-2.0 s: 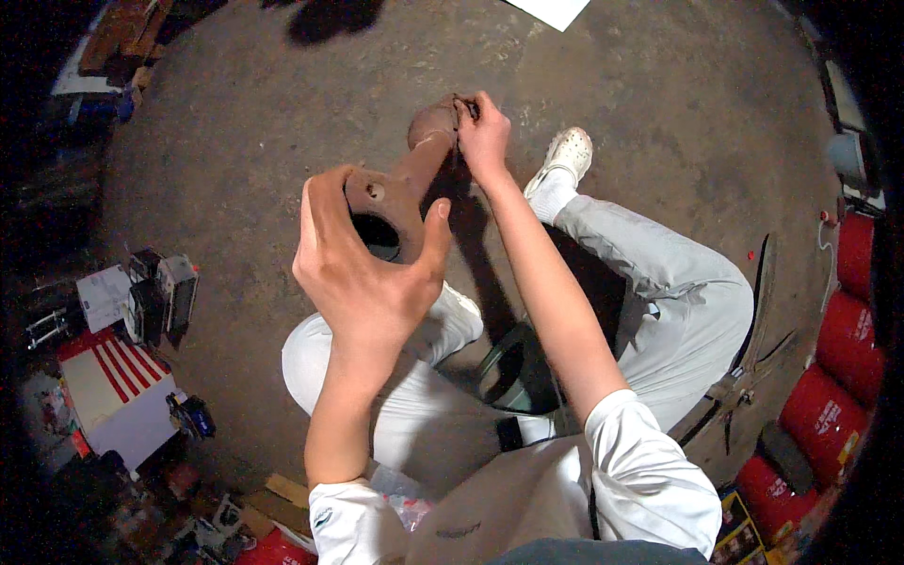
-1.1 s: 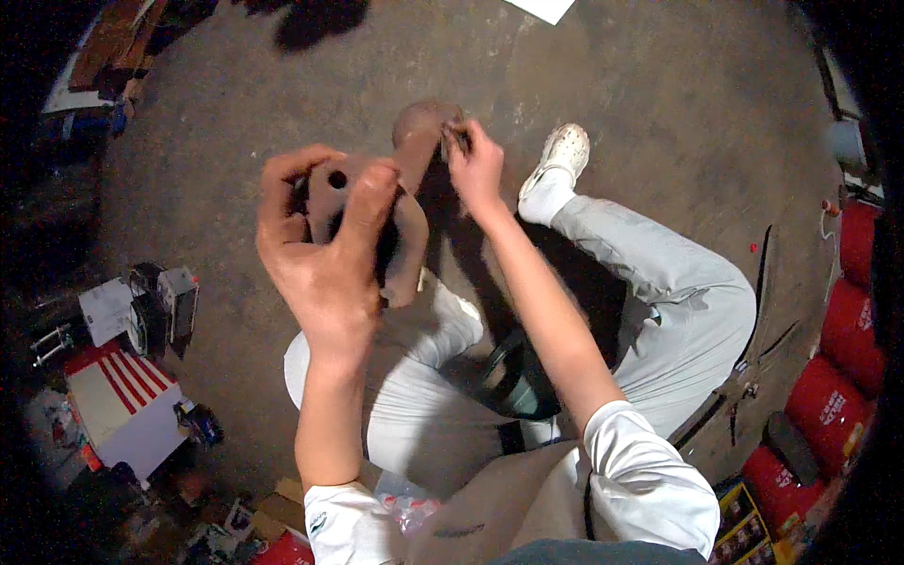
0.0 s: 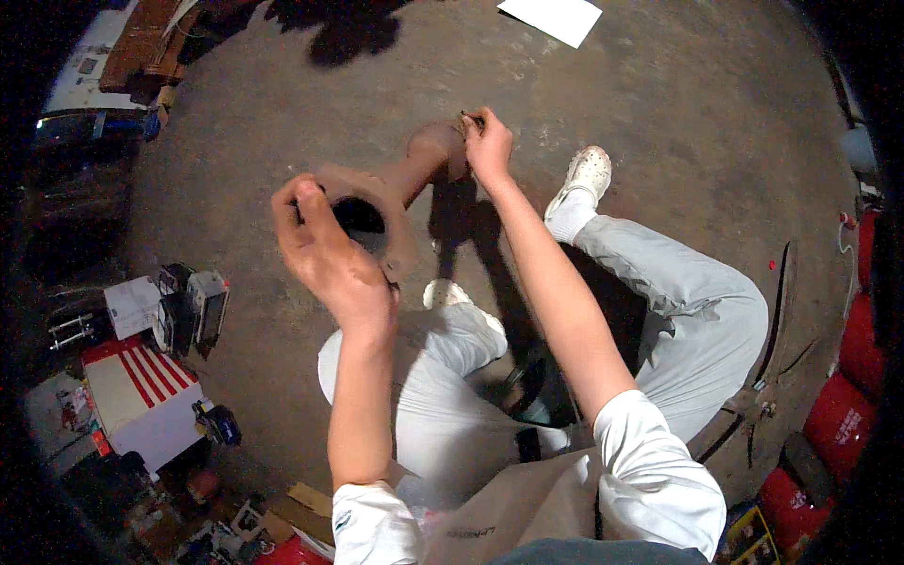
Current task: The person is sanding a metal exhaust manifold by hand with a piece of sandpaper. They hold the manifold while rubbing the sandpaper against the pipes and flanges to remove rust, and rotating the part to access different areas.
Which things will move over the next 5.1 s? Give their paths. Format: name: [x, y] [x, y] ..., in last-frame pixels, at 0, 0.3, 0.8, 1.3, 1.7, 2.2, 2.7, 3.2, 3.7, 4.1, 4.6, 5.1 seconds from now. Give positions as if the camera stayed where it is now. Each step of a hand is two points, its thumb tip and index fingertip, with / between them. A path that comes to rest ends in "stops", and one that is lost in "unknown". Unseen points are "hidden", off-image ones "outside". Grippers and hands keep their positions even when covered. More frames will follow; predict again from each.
rusty metal exhaust manifold: [400, 184] [379, 186] [386, 175] [397, 164] [395, 165] [403, 180] [400, 186] [390, 175] [384, 170] [358, 178] [386, 214] [373, 239]
dark piece of sandpaper: [468, 123] [438, 158] [438, 173] [446, 179] [448, 162] [447, 137] [448, 140] [451, 152] [446, 142] [441, 149] [496, 189] [457, 199]
left hand: [300, 189]/[318, 183] [274, 205]/[309, 158] [309, 198]/[337, 160] [306, 180]/[334, 144] [319, 187]/[346, 147] [320, 203]/[346, 161] [314, 218]/[343, 172] [302, 208]/[349, 168] [295, 213]/[330, 168] [271, 203]/[304, 161] [269, 217]/[313, 176] [274, 211]/[315, 181]
right hand: [462, 126]/[468, 121] [434, 155]/[438, 147] [436, 166]/[444, 158] [443, 172]/[448, 166] [448, 152]/[454, 148] [441, 143]/[447, 136] [442, 140]/[449, 139] [447, 147]/[455, 146] [432, 141]/[440, 136] [436, 145]/[444, 141] [491, 194]/[495, 192] [453, 193]/[462, 189]

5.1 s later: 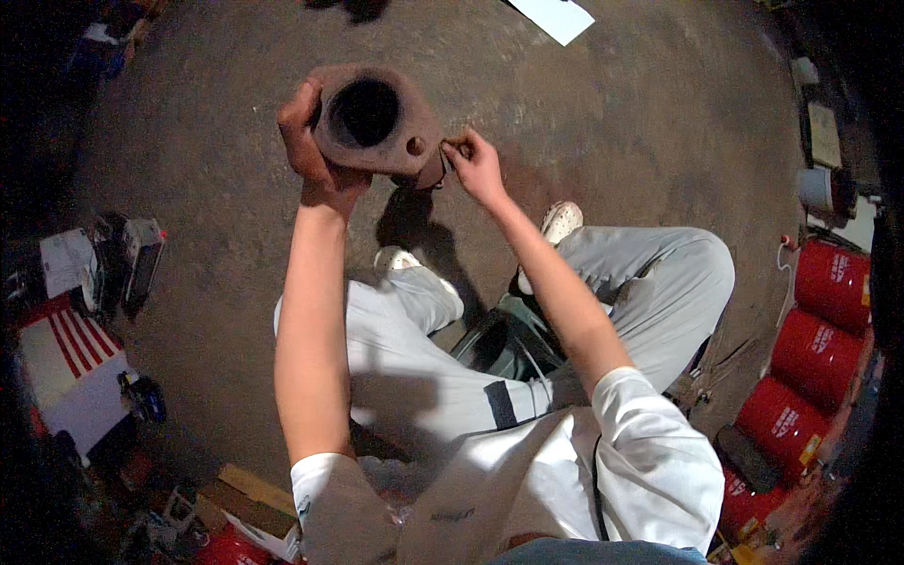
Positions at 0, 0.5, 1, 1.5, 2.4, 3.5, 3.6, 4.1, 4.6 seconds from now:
rusty metal exhaust manifold: [395, 141] [387, 138] [408, 129] [486, 103] [437, 118] [536, 131] [505, 149] [543, 162] [549, 165]
dark piece of sandpaper: [448, 147] [449, 144] hidden hidden [509, 125] [616, 68] [622, 70] [656, 141] [672, 130]
left hand: [297, 84]/[346, 71] [297, 64]/[349, 59] [358, 83]/[391, 64] [510, 100]/[477, 33] [424, 72]/[452, 56] [608, 135]/[590, 105] [619, 138]/[602, 112] [639, 144]/[640, 147] [645, 143]/[648, 148]
right hand: [446, 140]/[454, 138] [445, 128]/[451, 126] [448, 125]/[456, 119] [476, 124]/[476, 107] [509, 116]/[512, 115] [612, 67]/[606, 56] [620, 71]/[614, 60] [647, 136]/[641, 124] [659, 135]/[651, 119]

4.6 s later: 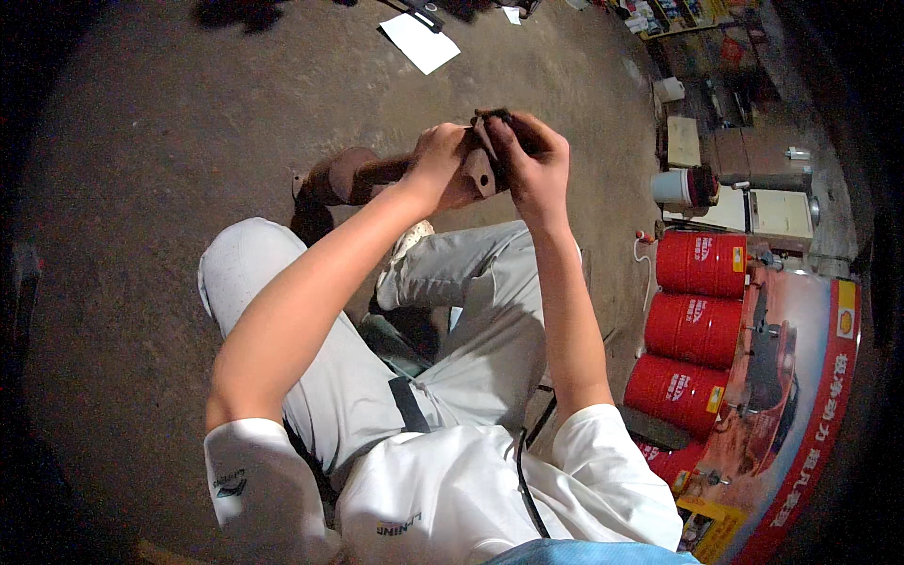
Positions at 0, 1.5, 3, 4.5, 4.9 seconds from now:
dark piece of sandpaper: [497, 124] [527, 116] [479, 158] [483, 131] [498, 143]
left hand: [478, 144]/[481, 149] [478, 195]/[486, 153] [462, 199]/[466, 169] [475, 193]/[469, 169] [478, 204]/[477, 178]
right hand: [486, 129]/[480, 119] [520, 116]/[525, 107] [467, 158]/[468, 141] [474, 146]/[475, 128] [492, 154]/[490, 137]

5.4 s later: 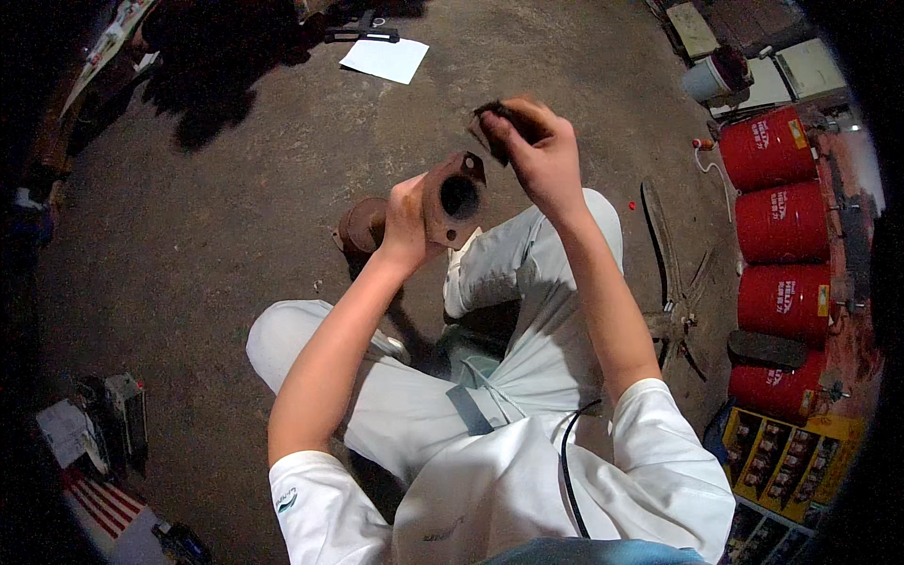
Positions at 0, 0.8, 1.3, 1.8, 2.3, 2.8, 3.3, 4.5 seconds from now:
dark piece of sandpaper: [494, 121] [460, 147] [482, 188] [498, 147] [486, 191] [483, 159] [487, 163] [484, 182]
left hand: [475, 212]/[464, 167] [472, 218]/[461, 199] [505, 222]/[493, 198] [521, 206]/[502, 191] [513, 206]/[498, 188] [513, 201]/[498, 187] [508, 205]/[487, 192] [519, 205]/[512, 178]
right hand: [482, 128]/[482, 114] [443, 160]/[449, 140] [475, 196]/[474, 174] [493, 173]/[487, 150] [484, 202]/[470, 176] [491, 192]/[465, 158] [487, 195]/[475, 154] [487, 207]/[473, 177]

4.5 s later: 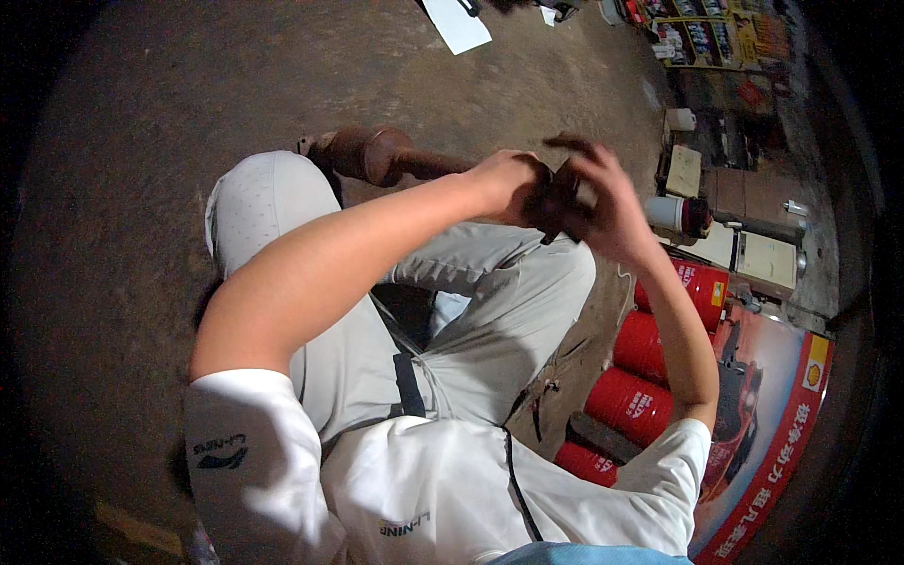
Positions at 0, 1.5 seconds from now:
left hand: [556, 225]/[556, 202] [544, 208]/[548, 185]
right hand: [553, 213]/[563, 186] [561, 192]/[570, 146]

